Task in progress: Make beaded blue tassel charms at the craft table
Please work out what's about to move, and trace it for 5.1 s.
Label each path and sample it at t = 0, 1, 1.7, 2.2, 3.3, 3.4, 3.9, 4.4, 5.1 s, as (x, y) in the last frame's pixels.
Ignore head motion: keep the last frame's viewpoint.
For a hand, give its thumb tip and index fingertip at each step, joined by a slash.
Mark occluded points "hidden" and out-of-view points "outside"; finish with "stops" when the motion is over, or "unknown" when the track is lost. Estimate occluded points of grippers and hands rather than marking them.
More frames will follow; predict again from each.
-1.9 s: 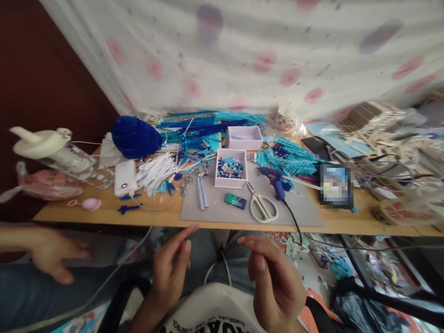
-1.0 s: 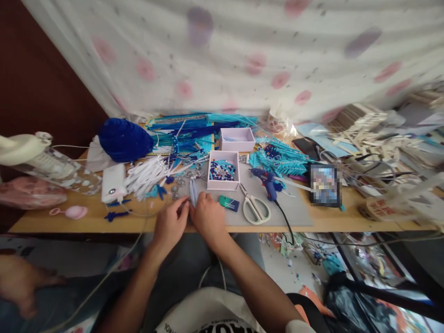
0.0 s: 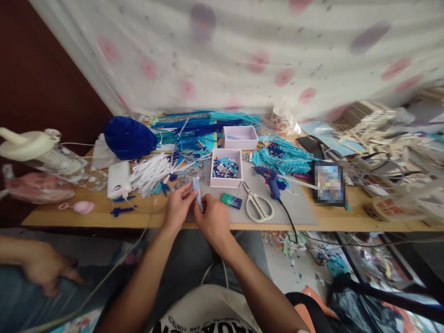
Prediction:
pale blue beaded tassel pair: (198, 193) (198, 202) (199, 200) (200, 201) (200, 201) (199, 203) (201, 204) (203, 199) (203, 199)
left hand: (200, 190)/(194, 182) (189, 185)/(194, 188) (201, 168)/(201, 170) (198, 159)/(199, 162) (200, 160)/(197, 163) (200, 159)/(197, 162) (200, 153)/(195, 157) (202, 154)/(200, 155) (193, 160)/(198, 159)
right hand: (197, 203)/(201, 205) (202, 214)/(206, 218) (203, 211)/(207, 216) (205, 211)/(209, 216) (202, 185)/(198, 174) (200, 182)/(194, 169) (197, 184)/(191, 176) (205, 176)/(200, 169) (198, 163)/(199, 168)

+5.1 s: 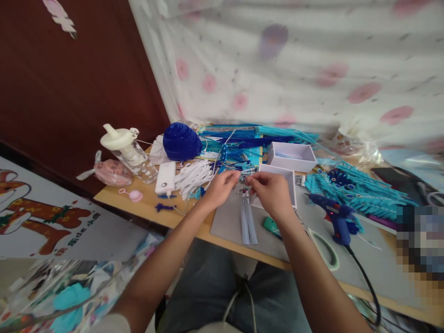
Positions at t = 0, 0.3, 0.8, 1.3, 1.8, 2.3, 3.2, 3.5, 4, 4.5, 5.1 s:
pale blue beaded tassel pair: (247, 218) (248, 218) (247, 217) (248, 217) (248, 220) (249, 225) (245, 230) (245, 231) (245, 221) (247, 225) (240, 228)
silver filigree charm: hidden hidden hidden hidden hidden hidden hidden hidden (237, 202) (240, 204) (243, 183)
left hand: (241, 173)/(244, 173) (246, 189)/(249, 185) (240, 188)/(244, 180) (247, 190)/(251, 182) (253, 199)/(252, 191) (257, 206)/(257, 198) (253, 213)/(252, 203) (252, 214)/(251, 205) (232, 201)/(237, 193) (238, 203)/(238, 199) (244, 182)/(236, 183)
right hand: (247, 177)/(245, 182) (248, 174)/(248, 180) (246, 174)/(250, 181) (249, 173)/(252, 180) (250, 173)/(253, 179) (252, 172)/(254, 179) (253, 175)/(254, 183) (249, 175)/(253, 183) (252, 178)/(255, 184) (254, 181)/(256, 188) (240, 178)/(245, 183)

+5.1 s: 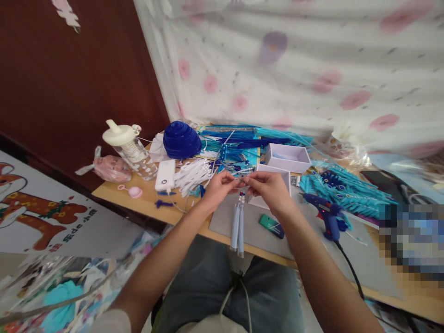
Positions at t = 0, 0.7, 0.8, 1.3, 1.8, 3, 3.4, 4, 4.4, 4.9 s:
pale blue beaded tassel pair: (239, 224) (239, 218) (239, 218) (240, 222) (239, 224) (236, 229) (235, 231) (231, 241) stops
silver filigree charm: (241, 182) (244, 183) (244, 183) (241, 183) (243, 185) (239, 188) (239, 194) (239, 201) stops
left hand: (242, 181)/(235, 182) (245, 180)/(246, 175) (246, 182)/(246, 175) (248, 185)/(245, 181) (249, 188)/(245, 181) (243, 191)/(242, 188) (243, 197)/(244, 196) (247, 204)/(244, 202) stops
right hand: (240, 177)/(244, 182) (241, 171)/(244, 175) (242, 171)/(244, 175) (243, 173)/(245, 176) (243, 175)/(243, 176) (249, 169)/(246, 170) (253, 163)/(250, 172) (250, 203)/(242, 200) (238, 194)/(240, 200) (238, 190)/(236, 194)

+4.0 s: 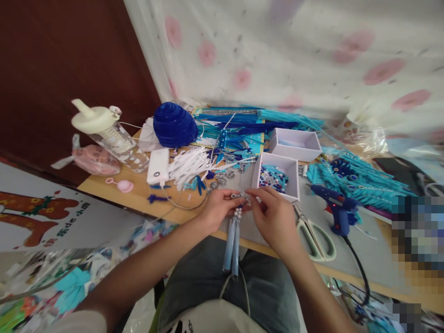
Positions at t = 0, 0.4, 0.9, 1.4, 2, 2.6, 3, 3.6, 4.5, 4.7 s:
pale blue beaded tassel pair: (232, 240) (233, 240) (233, 239) (233, 238) (233, 239) (236, 216) (236, 210) stops
silver filigree charm: (241, 196) (237, 195) (239, 194) (239, 193) (239, 193) (242, 176) (240, 173) stops
left hand: (250, 200)/(246, 197) (252, 199)/(248, 194) (251, 200)/(247, 194) (249, 199)/(247, 190) (250, 199)/(247, 193) (249, 180)/(245, 176) (247, 177)/(245, 174) (249, 177)/(246, 174) (252, 177)/(248, 173) (253, 177)/(248, 173)
right hand: (253, 199)/(244, 195) (240, 188)/(241, 194) (240, 183)/(237, 188) (240, 178)/(238, 184) (241, 179)/(238, 183) (256, 194)/(254, 192) (240, 245)/(237, 233) (261, 206)/(256, 197) (242, 160)/(242, 160) (238, 166)/(241, 161)

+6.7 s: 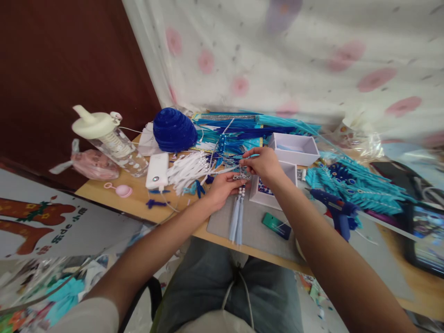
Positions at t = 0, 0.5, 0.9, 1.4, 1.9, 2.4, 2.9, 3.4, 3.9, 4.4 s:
left hand: (252, 181)/(247, 177) (251, 181)/(247, 178) (251, 181)/(247, 178) (252, 181)/(246, 180) (252, 183)/(248, 179) (251, 183)/(247, 178) (250, 183)/(248, 180) (252, 184)/(243, 183) (249, 183)/(245, 179) (245, 184)/(242, 186)
right hand: (240, 163)/(243, 159) (241, 163)/(244, 159) (242, 162)/(245, 160) (250, 162)/(248, 163) (244, 164)/(246, 159) (250, 164)/(253, 163) (237, 169)/(235, 158) (235, 177)/(231, 167) (234, 221)/(227, 224) (236, 174)/(229, 170)

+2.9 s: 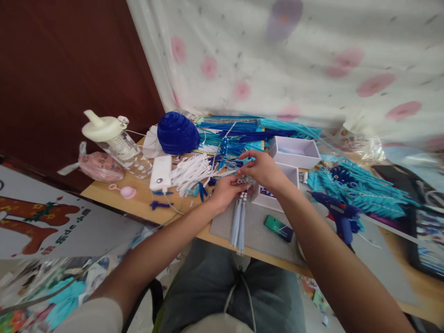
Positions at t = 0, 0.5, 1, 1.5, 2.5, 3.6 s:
left hand: (252, 186)/(250, 182) (254, 187)/(245, 186) (252, 186)/(247, 182) (247, 186)/(244, 189) (252, 186)/(249, 182) (252, 186)/(248, 181)
right hand: (240, 172)/(238, 160) (238, 180)/(234, 170) (237, 223)/(230, 225) (239, 177)/(231, 172) (354, 244)/(375, 237) unknown

